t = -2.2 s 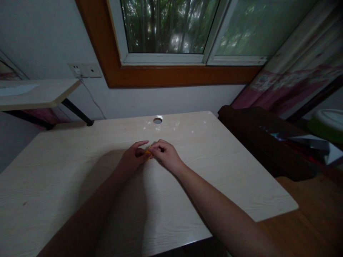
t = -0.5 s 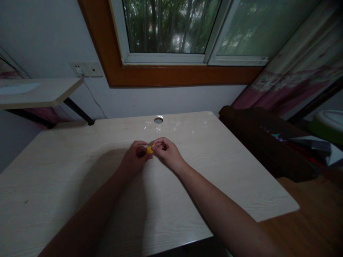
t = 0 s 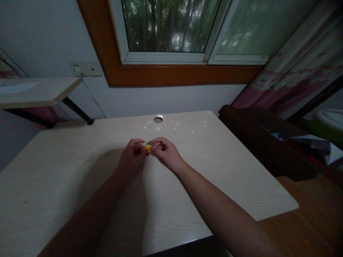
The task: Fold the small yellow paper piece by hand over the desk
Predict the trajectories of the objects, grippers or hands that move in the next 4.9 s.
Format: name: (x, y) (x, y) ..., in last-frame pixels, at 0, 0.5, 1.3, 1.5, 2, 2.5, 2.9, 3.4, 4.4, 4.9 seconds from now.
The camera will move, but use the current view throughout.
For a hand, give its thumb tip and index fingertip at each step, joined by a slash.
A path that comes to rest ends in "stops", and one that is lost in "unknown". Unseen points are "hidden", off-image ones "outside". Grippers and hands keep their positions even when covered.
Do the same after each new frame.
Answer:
left hand: (148, 151)/(144, 142) (148, 151)/(145, 143) (147, 151)/(144, 143) (147, 151)/(144, 143) (146, 150)/(144, 143) (146, 150)/(142, 142) (146, 149)/(143, 143) (145, 148)/(147, 148) (146, 153)/(148, 153) (144, 152)/(146, 153)
right hand: (151, 149)/(151, 143) (150, 152)/(149, 146) (154, 152)/(153, 145) (155, 151)/(154, 144) (155, 151)/(154, 144) (151, 151)/(148, 149) (151, 153)/(147, 152) (153, 150)/(149, 149) stops

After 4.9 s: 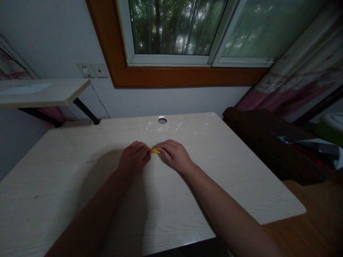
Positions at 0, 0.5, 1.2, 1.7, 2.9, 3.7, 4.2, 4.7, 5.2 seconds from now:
left hand: (150, 152)/(152, 153) (149, 152)/(151, 152) (151, 152)/(152, 144) (152, 153)/(153, 152) stops

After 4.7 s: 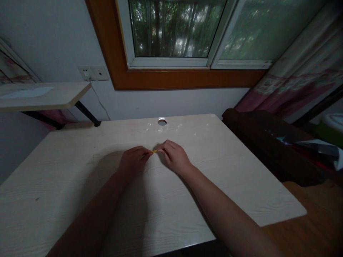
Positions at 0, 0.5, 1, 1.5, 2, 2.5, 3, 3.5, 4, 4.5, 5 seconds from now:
small yellow folded paper: (154, 151) (153, 153) (154, 152) (153, 151) (156, 144) (151, 148) (151, 149) stops
left hand: (151, 153)/(150, 154) (150, 155)/(151, 155) (151, 153)/(150, 156) (149, 152)/(149, 153) (145, 146)/(146, 149) (147, 148)/(152, 152) (147, 148)/(148, 150) (151, 151)/(152, 154) (153, 154)/(153, 155) (149, 149)/(149, 152) (152, 151)/(151, 151)
right hand: (159, 151)/(158, 152) (156, 154)/(154, 154) (158, 151)/(157, 153) (159, 150)/(159, 152) (163, 145)/(160, 145) (161, 151)/(154, 147) (161, 150)/(154, 148) (156, 155)/(155, 157) (155, 156)/(155, 157) (156, 155)/(154, 158) (154, 158)/(154, 161)

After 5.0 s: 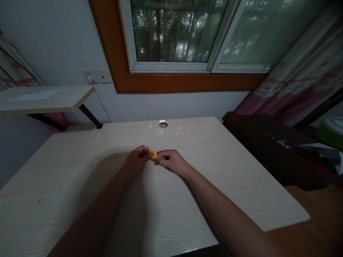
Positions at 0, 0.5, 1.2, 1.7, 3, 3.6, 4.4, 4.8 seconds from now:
right hand: (156, 160)/(156, 163) (157, 159)/(156, 159) (159, 156)/(157, 157) (160, 158)/(157, 157) (159, 156)/(158, 155) (159, 156)/(157, 157) (161, 154)/(159, 155) (161, 153)/(159, 154)

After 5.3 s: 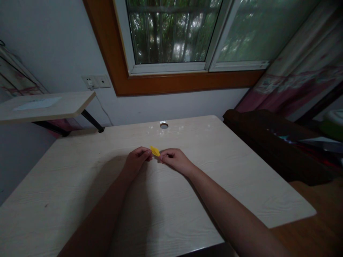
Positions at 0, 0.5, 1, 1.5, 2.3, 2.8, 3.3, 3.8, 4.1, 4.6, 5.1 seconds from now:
small yellow folded paper: (155, 151) (166, 138) (166, 137) (156, 149) (156, 149) (152, 154) (153, 152) (153, 152) (151, 151) (155, 151) (157, 151)
left hand: (151, 151)/(152, 154) (150, 151)/(152, 153) (151, 151)/(152, 153) (154, 154)/(151, 146) (149, 150)/(148, 147) (153, 151)/(152, 158) (153, 152)/(153, 152) (154, 154)/(153, 151) (152, 151)/(149, 145) (153, 152)/(148, 143) (153, 153)/(152, 148)
right hand: (160, 158)/(158, 160) (167, 145)/(164, 147) (168, 144)/(165, 146) (161, 156)/(159, 159) (162, 156)/(159, 158) (158, 158)/(159, 158) (160, 155)/(156, 153) (158, 158)/(157, 160) (157, 160)/(154, 159) (159, 157)/(155, 154) (160, 155)/(157, 154)

